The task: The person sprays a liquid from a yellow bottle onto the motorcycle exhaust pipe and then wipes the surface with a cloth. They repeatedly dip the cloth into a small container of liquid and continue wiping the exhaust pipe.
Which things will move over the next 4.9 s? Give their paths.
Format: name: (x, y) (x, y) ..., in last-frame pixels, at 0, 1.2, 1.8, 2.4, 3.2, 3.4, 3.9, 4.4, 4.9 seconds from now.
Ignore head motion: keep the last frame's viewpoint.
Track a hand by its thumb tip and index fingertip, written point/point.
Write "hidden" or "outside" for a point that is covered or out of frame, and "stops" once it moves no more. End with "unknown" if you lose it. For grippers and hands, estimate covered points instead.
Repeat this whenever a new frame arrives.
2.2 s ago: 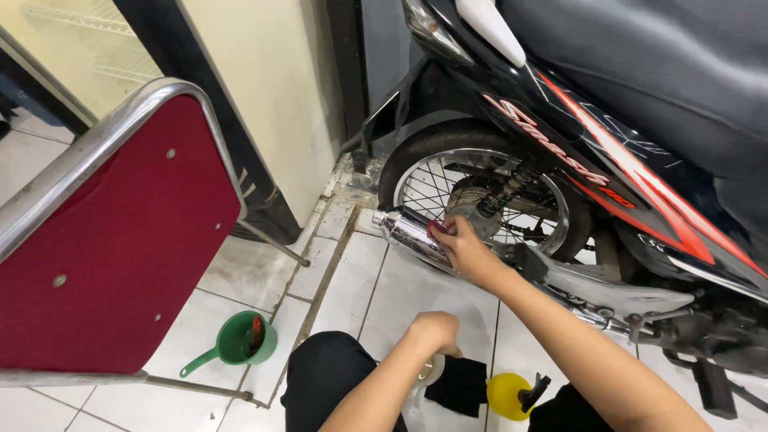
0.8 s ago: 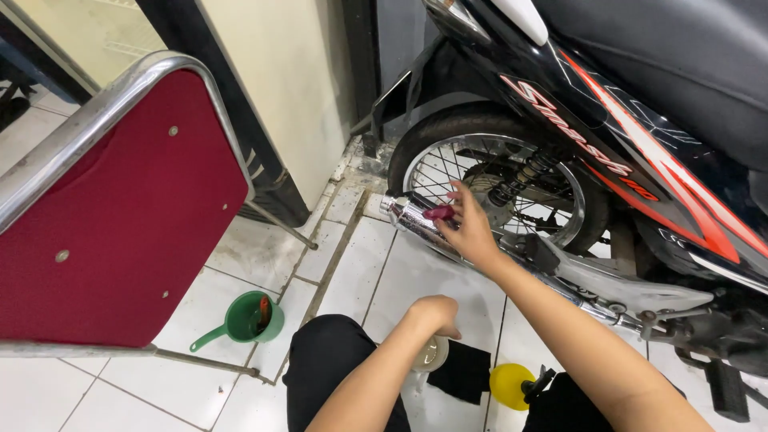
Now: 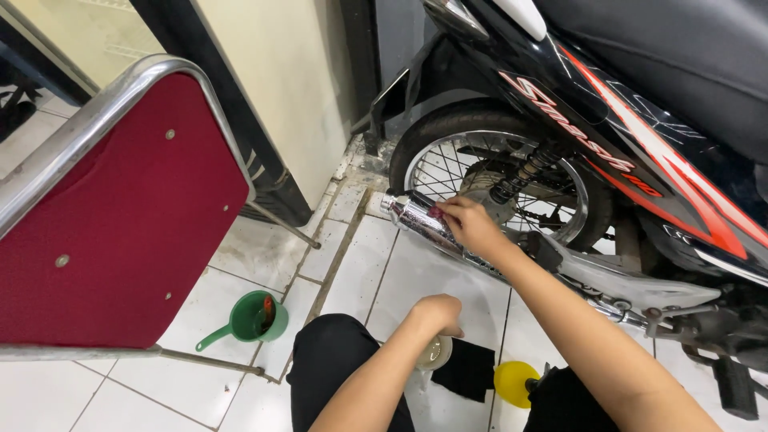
small maroon cloth: (439, 214) (452, 217) (454, 219) (461, 223) (452, 212) (462, 216) (445, 220) (446, 209) (444, 210)
left hand: (462, 334)/(449, 318) (458, 336)/(447, 320) (457, 337)/(447, 323) (457, 336)/(445, 321) (457, 335)/(447, 319) (457, 335)/(447, 318) (447, 331)/(441, 315) stops
right hand: (447, 213)/(435, 204) (443, 221)/(441, 208) (450, 221)/(447, 213) (459, 224)/(456, 219) (455, 214)/(450, 209) (458, 214)/(453, 210) (447, 221)/(441, 216) (445, 211)/(439, 205) (443, 211)/(437, 205)

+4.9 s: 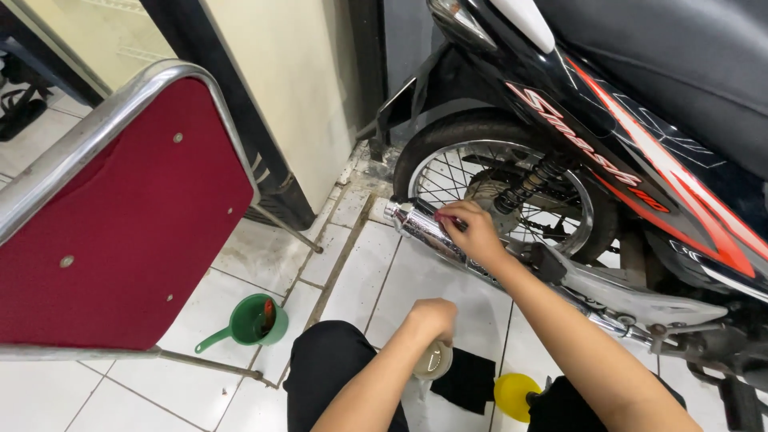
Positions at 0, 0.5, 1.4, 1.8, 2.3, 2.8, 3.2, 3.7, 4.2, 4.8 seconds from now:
small maroon cloth: (446, 218) (450, 216) (422, 210) (415, 211) (416, 215) (407, 224) (394, 221) hidden hidden (403, 216)
left hand: (449, 341)/(443, 326) (439, 333)/(444, 326) (460, 344)/(464, 330) (456, 346)/(460, 330) (453, 351)/(457, 332) (455, 349)/(458, 329) (451, 348)/(451, 328) (441, 345)/(447, 322) (452, 352)/(453, 331) (455, 353)/(454, 331)
right hand: (445, 219)/(439, 213) (447, 213)/(442, 209) (423, 208)/(417, 205) (417, 211)/(409, 206) (414, 216)/(410, 211) (411, 227)/(407, 224) (394, 230)/(390, 231) (391, 231)/(387, 232) (394, 236)/(389, 239) (407, 220)/(400, 216)

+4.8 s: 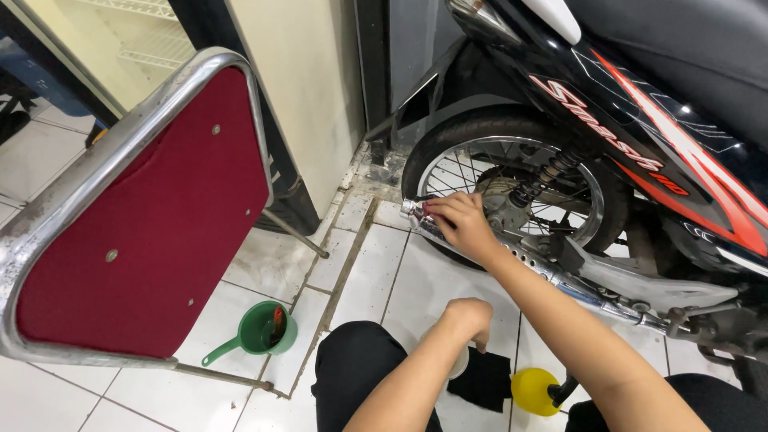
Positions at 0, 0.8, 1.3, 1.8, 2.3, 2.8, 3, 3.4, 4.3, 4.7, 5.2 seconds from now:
small maroon cloth: (428, 209) (453, 205) (466, 214) (446, 197) (439, 204) (451, 209) (438, 209) (448, 211) (436, 197) (442, 205) (463, 217)
right hand: (432, 213)/(426, 209) (452, 200)/(450, 197) (463, 213)/(461, 211) (445, 198)/(442, 193) (443, 205)/(437, 201) (450, 205)/(445, 202) (438, 212)/(434, 208) (447, 207)/(443, 203) (439, 198)/(433, 194) (445, 210)/(441, 206) (462, 215)/(456, 211)

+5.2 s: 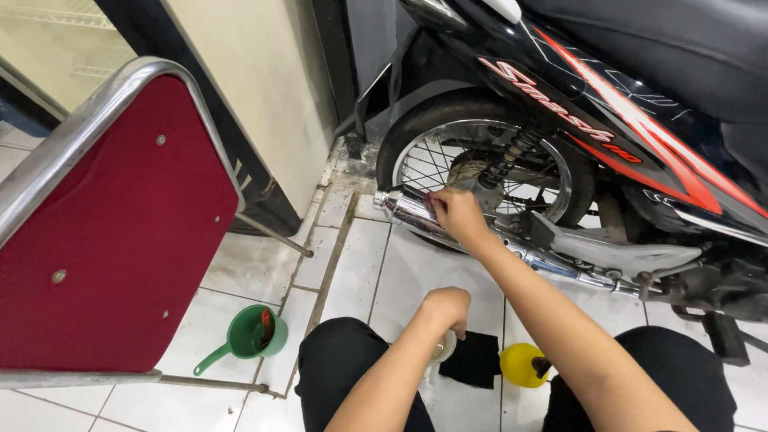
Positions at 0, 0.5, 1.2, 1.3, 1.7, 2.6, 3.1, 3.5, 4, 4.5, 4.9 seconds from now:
small maroon cloth: (433, 203) (436, 211) (449, 207) (449, 206) (439, 210) (445, 223) (440, 218) (439, 220) (432, 211) (431, 214) (429, 207)
right hand: (432, 201)/(426, 198) (446, 219)/(430, 207) (452, 212)/(444, 206) (451, 212)/(444, 205) (443, 220)/(435, 212) (449, 231)/(444, 228) (443, 232)/(437, 228) (442, 231)/(432, 223) (434, 226)/(424, 218) (431, 224)/(423, 217) (429, 221)/(419, 212)

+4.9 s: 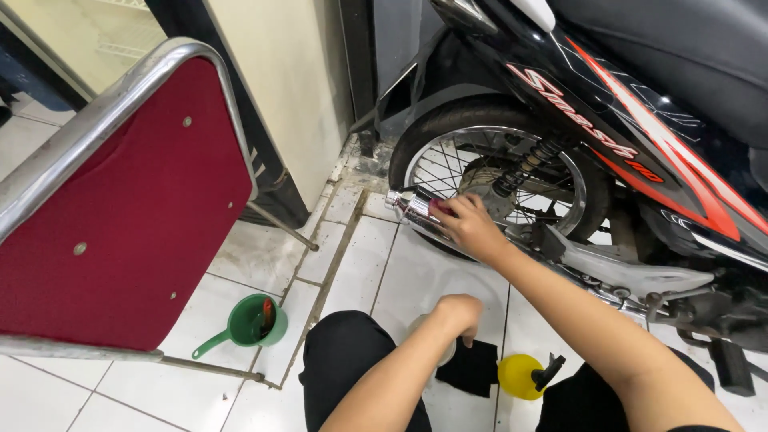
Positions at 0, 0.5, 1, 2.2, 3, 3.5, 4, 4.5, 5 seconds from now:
small maroon cloth: (439, 209) (431, 209) (434, 205) hidden (403, 212) (412, 212) (434, 220) (441, 212) (447, 199)
right hand: (438, 223)/(429, 213) (434, 218)/(424, 212) (432, 215)/(422, 207) (426, 245)/(431, 250) (405, 226)/(403, 225) (413, 222)/(410, 220) (435, 228)/(430, 226) (442, 221)/(434, 220) (448, 197)/(442, 193)

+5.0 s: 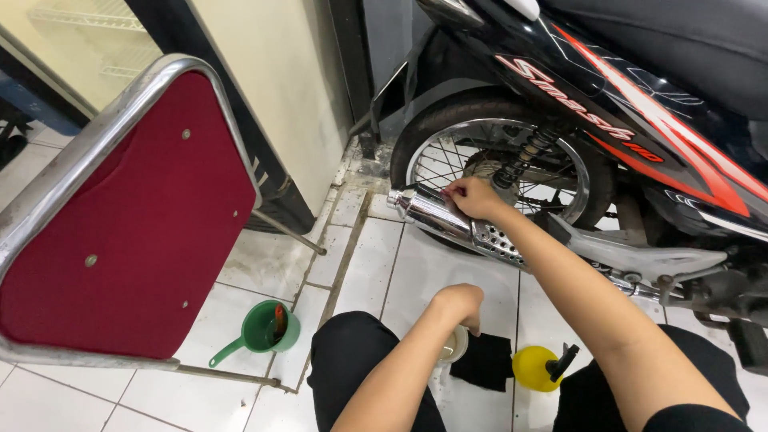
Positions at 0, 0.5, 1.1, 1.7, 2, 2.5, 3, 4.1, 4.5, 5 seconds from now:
small maroon cloth: (450, 194) (453, 214) (453, 216) (453, 217) (493, 221) (484, 214) (485, 222) (478, 210) (466, 202) (456, 210)
right hand: (451, 192)/(445, 189) (455, 227)/(446, 220) (449, 252)/(450, 255) (456, 221)/(449, 218) (492, 222)/(488, 214) (490, 223)/(482, 218) (492, 230)/(482, 229) (483, 214)/(476, 210) (462, 204)/(460, 199) (462, 216)/(454, 204)

